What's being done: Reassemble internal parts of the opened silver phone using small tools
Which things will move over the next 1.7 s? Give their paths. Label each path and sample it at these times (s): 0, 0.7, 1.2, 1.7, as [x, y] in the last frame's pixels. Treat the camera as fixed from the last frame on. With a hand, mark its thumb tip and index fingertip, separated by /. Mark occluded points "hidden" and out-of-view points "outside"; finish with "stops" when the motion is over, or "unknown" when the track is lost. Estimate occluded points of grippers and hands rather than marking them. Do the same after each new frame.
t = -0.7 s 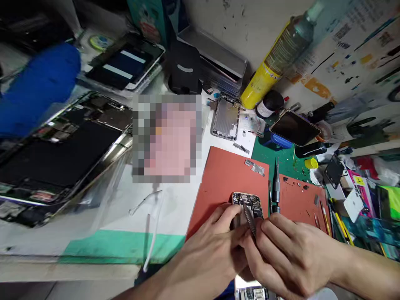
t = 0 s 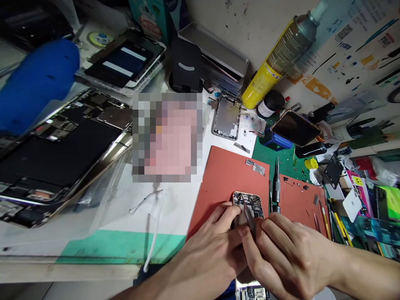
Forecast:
left hand: [251, 248]/[254, 248] [251, 248]/[250, 252] [252, 247]/[260, 248] [243, 242]/[261, 242]
right hand: [252, 257]/[242, 240] [254, 262]/[241, 241] [256, 256]/[246, 246] [254, 263]/[249, 254]

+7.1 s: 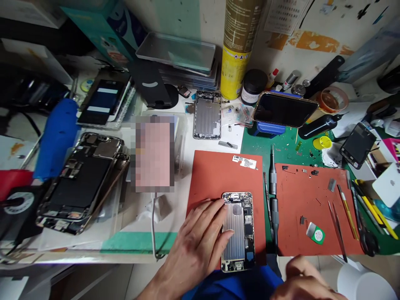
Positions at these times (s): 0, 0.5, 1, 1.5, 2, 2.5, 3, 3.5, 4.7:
silver screwdriver with red cap: hidden [325, 275] [305, 264] [286, 253] [280, 242] [271, 229] [260, 221] [245, 236] [233, 223]
left hand: [225, 228]/[229, 208] [234, 289]/[240, 223] [238, 283]/[244, 219] [241, 286]/[241, 217] [237, 276]/[245, 217] [234, 274]/[246, 221] [233, 269]/[247, 222] [239, 285]/[242, 221] [227, 269]/[239, 221]

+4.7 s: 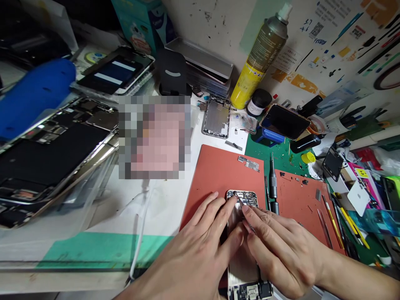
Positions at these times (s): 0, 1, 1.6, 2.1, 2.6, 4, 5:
opened silver phone: [245, 242] [244, 243] [244, 242] [244, 241] [244, 240] [246, 242] outside
silver screwdriver with red cap: [246, 217] [244, 217] [249, 221] [250, 218] [253, 217] [244, 178] [244, 178]
left hand: [224, 290]/[241, 226] [231, 283]/[246, 222] [228, 280]/[245, 226] [225, 266]/[248, 222] [221, 261]/[243, 227] [226, 274]/[231, 234] [228, 295]/[237, 273]
right hand: [265, 254]/[248, 242] [246, 252]/[237, 241] [253, 251]/[241, 239] [260, 246]/[246, 235] [273, 248]/[256, 237] [271, 253]/[260, 225] unknown

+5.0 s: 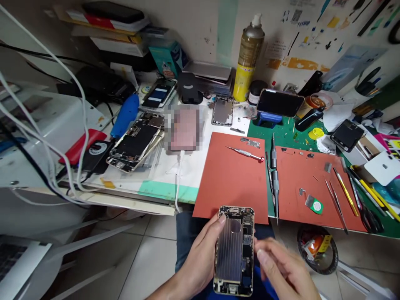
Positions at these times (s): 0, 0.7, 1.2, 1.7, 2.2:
opened silver phone: [234, 251] [243, 270] [243, 270] [242, 277] [242, 279]
left hand: [227, 214]/[239, 215] [232, 238]/[236, 235] [240, 232]/[247, 243] [240, 231]/[242, 249] [239, 231]/[243, 248]

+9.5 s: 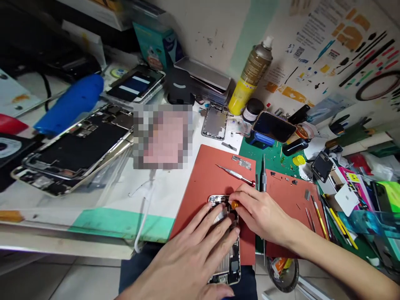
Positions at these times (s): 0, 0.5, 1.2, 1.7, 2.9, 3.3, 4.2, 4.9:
gold screwdriver: [234, 204] [232, 204] [274, 223] [251, 215] [251, 213] [250, 210] [243, 200] [242, 203]
left hand: [234, 292]/[241, 231] [237, 292]/[239, 232] [239, 291]/[236, 234] [240, 291]/[236, 234] [237, 286]/[236, 231] [238, 289]/[236, 233] [237, 290]/[234, 235] [237, 287]/[234, 236]
right hand: [237, 203]/[227, 203] [238, 203]/[225, 201] [270, 226]/[272, 215] [248, 218]/[250, 206] [249, 216]/[249, 204] [248, 213]/[245, 200] [238, 198]/[231, 199] [237, 201]/[226, 198]

